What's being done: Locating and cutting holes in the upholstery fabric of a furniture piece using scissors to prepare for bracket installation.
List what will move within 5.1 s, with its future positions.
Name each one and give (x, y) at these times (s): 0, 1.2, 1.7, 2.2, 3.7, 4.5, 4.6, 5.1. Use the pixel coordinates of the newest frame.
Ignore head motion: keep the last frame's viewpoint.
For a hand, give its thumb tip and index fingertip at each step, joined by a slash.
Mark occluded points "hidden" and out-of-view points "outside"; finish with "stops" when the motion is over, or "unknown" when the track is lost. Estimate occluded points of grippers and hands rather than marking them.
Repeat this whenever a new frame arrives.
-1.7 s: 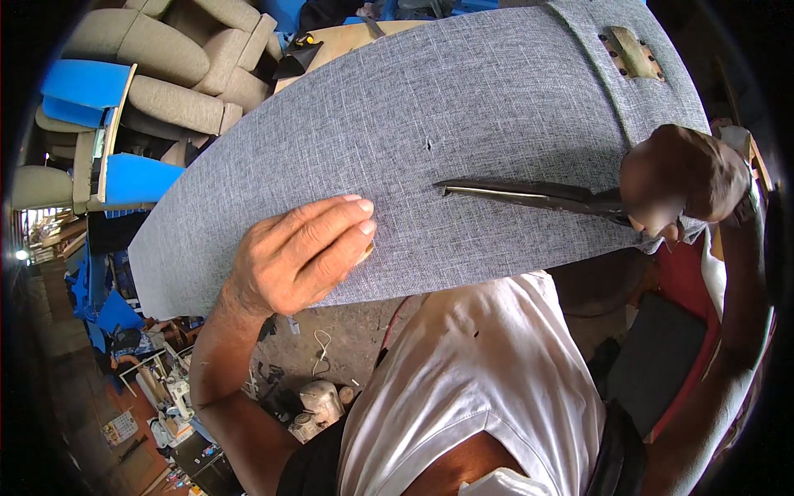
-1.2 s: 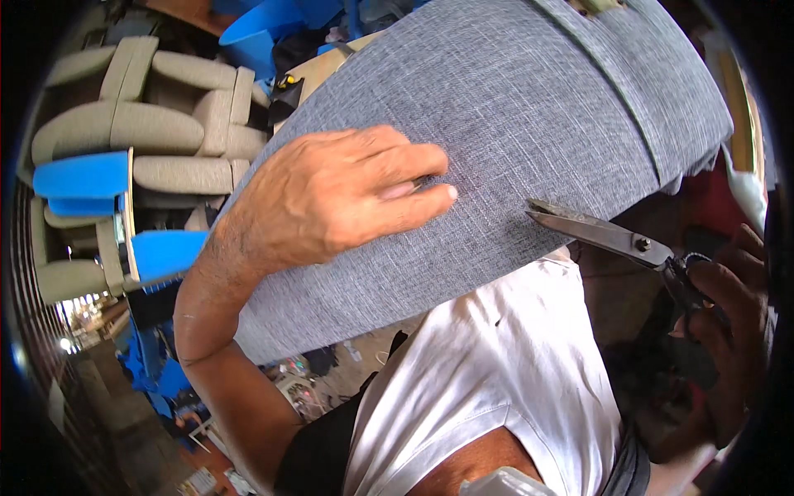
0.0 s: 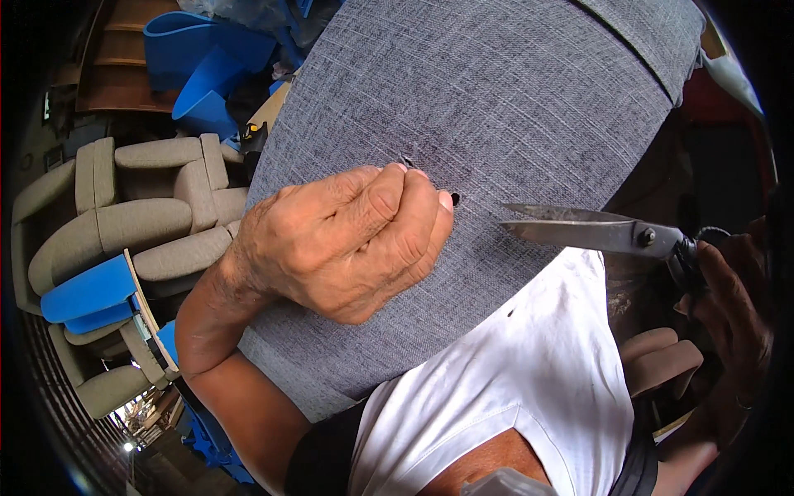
large metal scissors: (643, 237) (629, 254) (572, 275) (565, 257) (527, 297) (727, 110) (688, 21) outside
left hand: (426, 215)/(432, 198) (422, 213)/(442, 197) (420, 205)/(429, 191) (417, 197)/(430, 186) (418, 209)/(426, 197) (163, 278)/(153, 263) (209, 310)/(205, 305) (469, 343)/(416, 316)
right hand: (710, 290)/(701, 239) (709, 309)/(694, 248) (616, 369)/(632, 333) (600, 354)/(616, 326) (615, 356)/(566, 364) (743, 217)/(733, 185) (721, 104)/(704, 76) outside

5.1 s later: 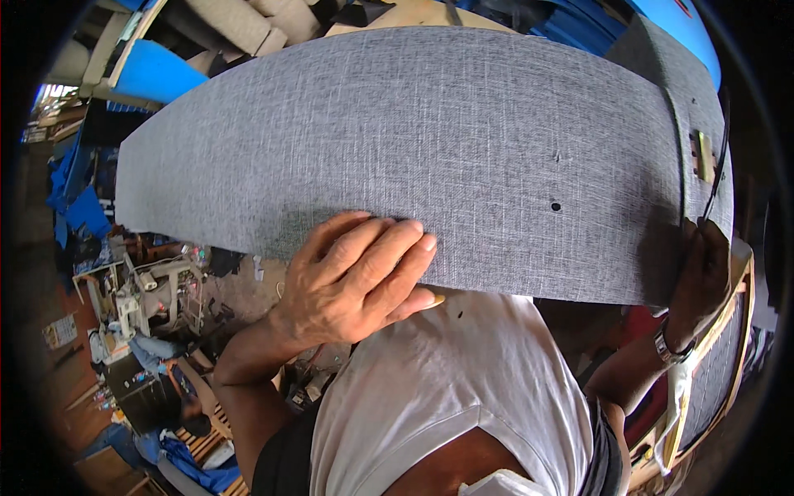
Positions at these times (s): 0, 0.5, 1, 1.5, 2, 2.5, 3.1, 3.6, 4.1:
large metal scissors: (717, 180) (716, 180) (719, 186) (715, 190) (715, 192) (718, 195) (716, 195) (499, 351) (465, 343)
left hand: (436, 297)/(426, 238) (483, 299)/(460, 162) (481, 300)/(471, 174) (483, 303)/(469, 198) (473, 303)/(462, 207) (463, 300)/(453, 214) (448, 307)/(455, 209) (384, 297)/(458, 220) (385, 301)/(471, 269)
right hand: (698, 239)/(702, 222) (697, 240)/(701, 220) (702, 242)/(703, 225) (698, 244)/(704, 224) (697, 247)/(701, 226) (700, 249)/(704, 230) (699, 251)/(703, 231) (523, 441)/(506, 409) (468, 440)/(436, 418)

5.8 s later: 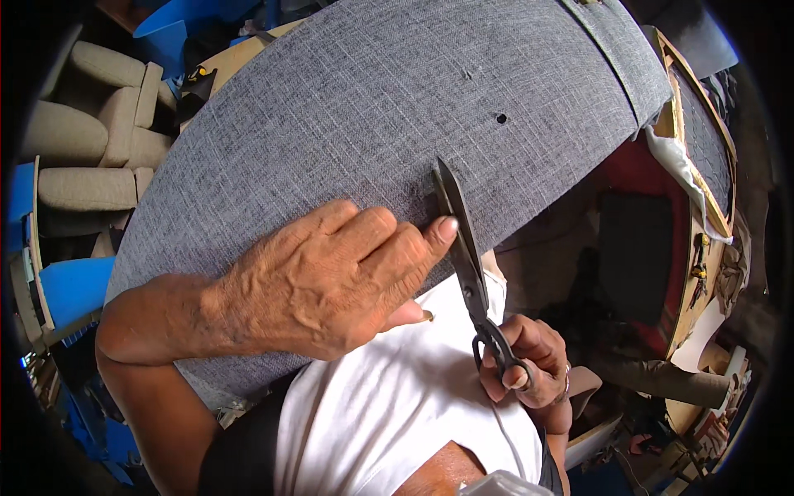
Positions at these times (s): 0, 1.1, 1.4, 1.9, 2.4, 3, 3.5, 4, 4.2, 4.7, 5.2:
large metal scissors: (473, 285) (542, 185) (543, 216) (541, 242) (549, 222) (516, 256) (504, 251) (502, 262) (501, 263) (528, 270) (567, 284)
left hand: (403, 317)/(436, 230) (390, 282)/(381, 232) (350, 225)/(361, 182) (378, 139)/(426, 126) (382, 132)/(421, 123) (411, 141)/(459, 134) (407, 123)/(456, 116) (404, 124)/(453, 118) (404, 130)/(455, 126) (414, 139)/(472, 140) (388, 172)/(429, 168)
right hand: (507, 380)/(491, 364) (646, 191)/(615, 206) (610, 277)/(613, 233) (575, 333)/(595, 288) (581, 302)/(599, 269) (533, 354)/(558, 321) (510, 351)/(544, 324) (505, 350)/(527, 328) (504, 352)/(525, 329) (547, 353)/(574, 327) (577, 353)/(602, 313)

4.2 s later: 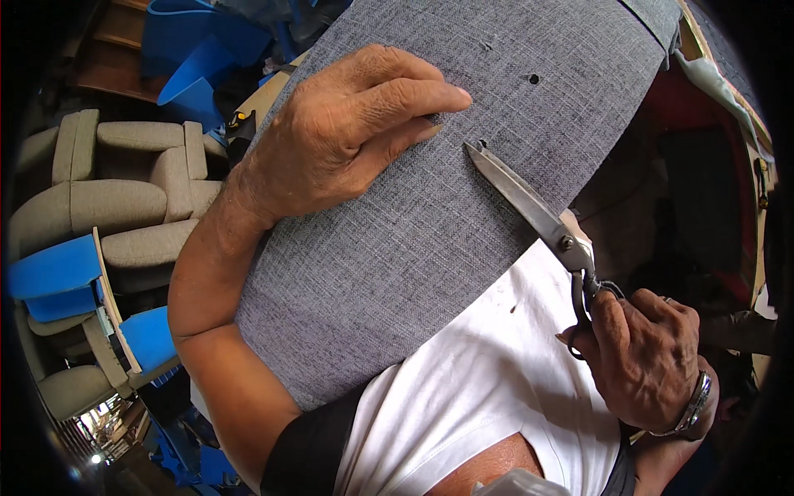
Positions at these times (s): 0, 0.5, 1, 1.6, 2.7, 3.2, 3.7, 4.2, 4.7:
large metal scissors: (566, 243) (599, 247) (641, 249) (629, 205) (615, 178) (591, 171) (578, 177) (655, 56) (637, 69)
left hand: (422, 128)/(467, 109) (435, 134)/(490, 119) (420, 175)/(457, 161) (423, 179)/(460, 152) (425, 187)/(445, 166) (418, 189)/(437, 167) (426, 186)/(428, 174) (291, 145)/(330, 98) (394, 211)/(452, 192)
right hand: (582, 341)/(600, 314) (626, 337)/(652, 304) (659, 332)/(680, 282) (660, 288)/(676, 226) (679, 248)/(669, 175) (663, 247)/(648, 166) (664, 240)/(656, 180) (696, 159)/(694, 126) (694, 145)/(683, 110)

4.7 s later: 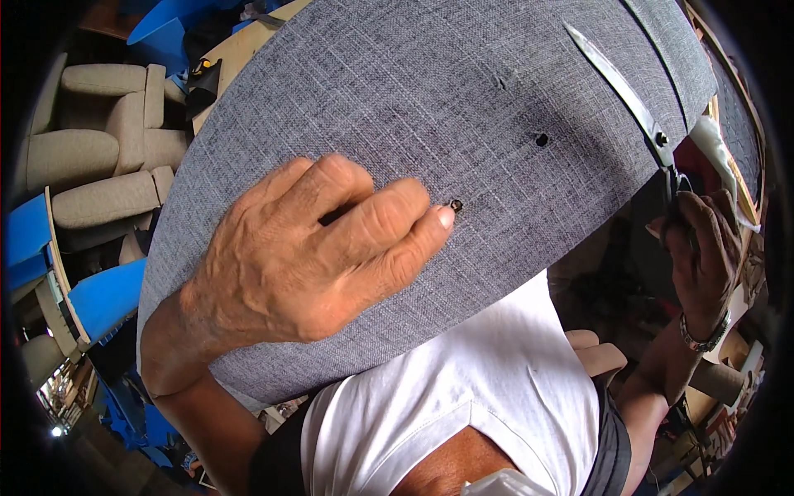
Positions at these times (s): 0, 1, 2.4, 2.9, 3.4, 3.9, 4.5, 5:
large metal scissors: (658, 139) (661, 60) stops
left hand: (375, 224)/(446, 224) (382, 256)/(434, 228) (403, 251)/(411, 239) (387, 242)/(430, 217) (371, 234)/(432, 209) (379, 234)/(433, 209) (403, 226)/(410, 220) (379, 231)/(430, 224)
right hand: (679, 216)/(683, 186) (514, 291)/(490, 215) (532, 255)/(471, 219) (532, 239)/(482, 214) (506, 234)/(472, 210) (520, 228)/(479, 211) (524, 233)/(473, 209) (532, 240)/(495, 219)

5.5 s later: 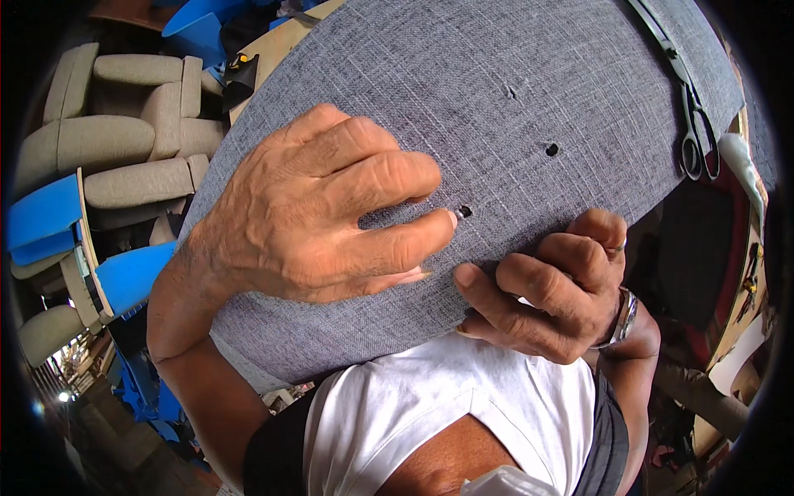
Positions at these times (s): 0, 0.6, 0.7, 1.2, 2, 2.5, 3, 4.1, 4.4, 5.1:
left hand: (406, 262)/(441, 224) (390, 309)/(410, 226) (390, 309)/(407, 222) (419, 317)/(442, 222) (414, 308)/(449, 218) (426, 308)/(459, 207) (427, 296)/(464, 182) (411, 327)/(447, 228) (412, 328)/(455, 228) (381, 79)/(367, 5)
right hand: (470, 324)/(464, 280) (464, 329)/(462, 280) (465, 329)/(462, 279) (468, 332)/(462, 277) (519, 277)/(502, 213) (535, 250)/(508, 207) (552, 235)/(517, 197) (538, 253)/(516, 205) (536, 251)/(515, 205) (561, 272)/(584, 272)

